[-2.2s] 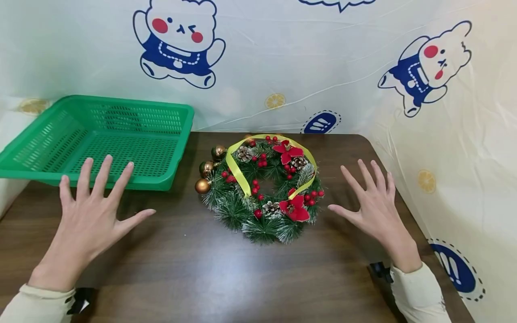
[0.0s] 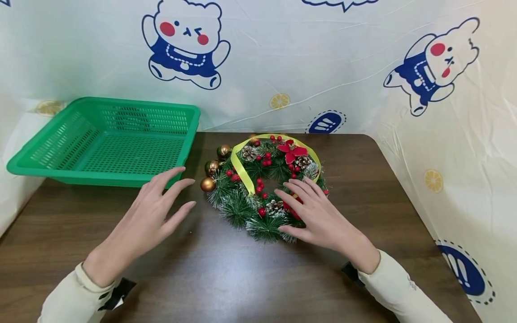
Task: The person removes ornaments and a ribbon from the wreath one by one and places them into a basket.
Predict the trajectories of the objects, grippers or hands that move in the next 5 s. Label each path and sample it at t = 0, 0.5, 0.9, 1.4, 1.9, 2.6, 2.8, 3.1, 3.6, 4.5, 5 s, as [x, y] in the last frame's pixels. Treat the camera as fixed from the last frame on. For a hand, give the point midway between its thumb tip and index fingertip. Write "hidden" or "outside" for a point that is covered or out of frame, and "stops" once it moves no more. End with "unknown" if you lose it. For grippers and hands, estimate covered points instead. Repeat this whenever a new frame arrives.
matte gold ball ornament: [208, 184] [208, 184] [208, 184] [207, 184] [207, 181] [205, 181] [206, 181] [206, 180] [209, 181] [213, 179] [214, 170]
left hand: [185, 193] [199, 192] [203, 185] [202, 183] [201, 182] [197, 179] [198, 180] [200, 180] [201, 180] [203, 177] [207, 169]

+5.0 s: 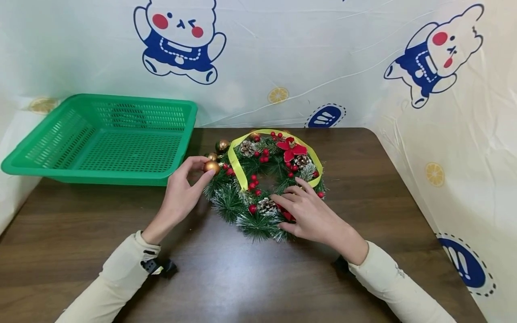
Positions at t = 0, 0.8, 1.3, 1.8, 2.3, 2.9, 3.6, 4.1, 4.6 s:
matte gold ball ornament: [212, 167] [212, 165] [209, 162] [202, 157] [184, 147] [163, 137] [141, 133] [132, 134] [125, 135]
left hand: [204, 166] [202, 165] [201, 162] [193, 156] [176, 147] [153, 137] [130, 132] [121, 133] [114, 133]

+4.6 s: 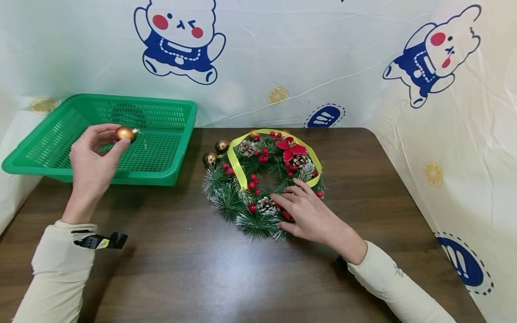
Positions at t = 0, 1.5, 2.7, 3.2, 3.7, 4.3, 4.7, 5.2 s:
matte gold ball ornament: [125, 135] [129, 168] stops
green Christmas wreath: [264, 182] [264, 182] [267, 185] [268, 187] [272, 189] [277, 192] stops
left hand: [115, 133] [106, 137] [128, 136] [162, 147] [190, 155] [205, 164] stops

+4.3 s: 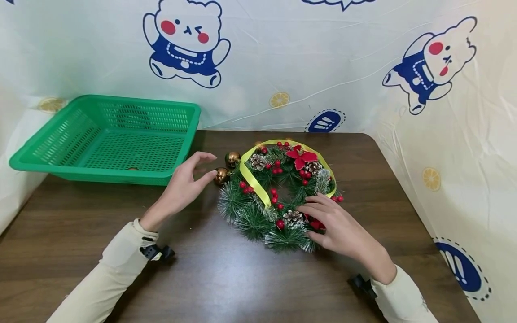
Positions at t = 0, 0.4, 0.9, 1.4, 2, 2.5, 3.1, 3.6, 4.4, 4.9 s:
shiny bronze ball ornament: [221, 176] [221, 176] [221, 176] [219, 169] [219, 169] [218, 171] [216, 166] [216, 165] [218, 162] [216, 160]

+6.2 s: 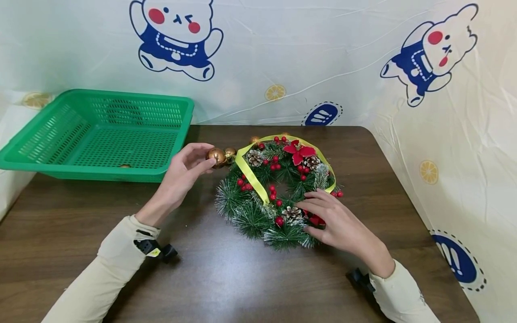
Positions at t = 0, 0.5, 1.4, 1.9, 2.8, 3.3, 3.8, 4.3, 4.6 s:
shiny bronze ball ornament: [216, 157] [226, 164] [228, 165] [228, 168] [220, 168] [210, 163] [200, 157] [190, 152] [179, 146]
left hand: [206, 154] [215, 162] [216, 163] [218, 165] [208, 164] [198, 159] [186, 154] [175, 149] [163, 143]

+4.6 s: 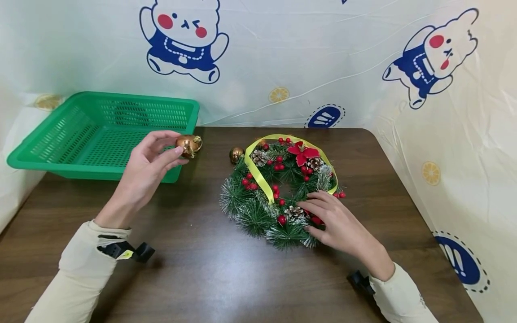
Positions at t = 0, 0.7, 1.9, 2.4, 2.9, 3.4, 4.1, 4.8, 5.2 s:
shiny bronze ball ornament: [187, 146] [155, 132] [134, 136] [153, 165] [153, 165] [153, 165] [153, 165] [153, 165] hidden
left hand: [171, 143] [137, 130] [117, 129] [117, 130] [122, 130] [130, 130] [141, 132] [157, 136] [168, 142]

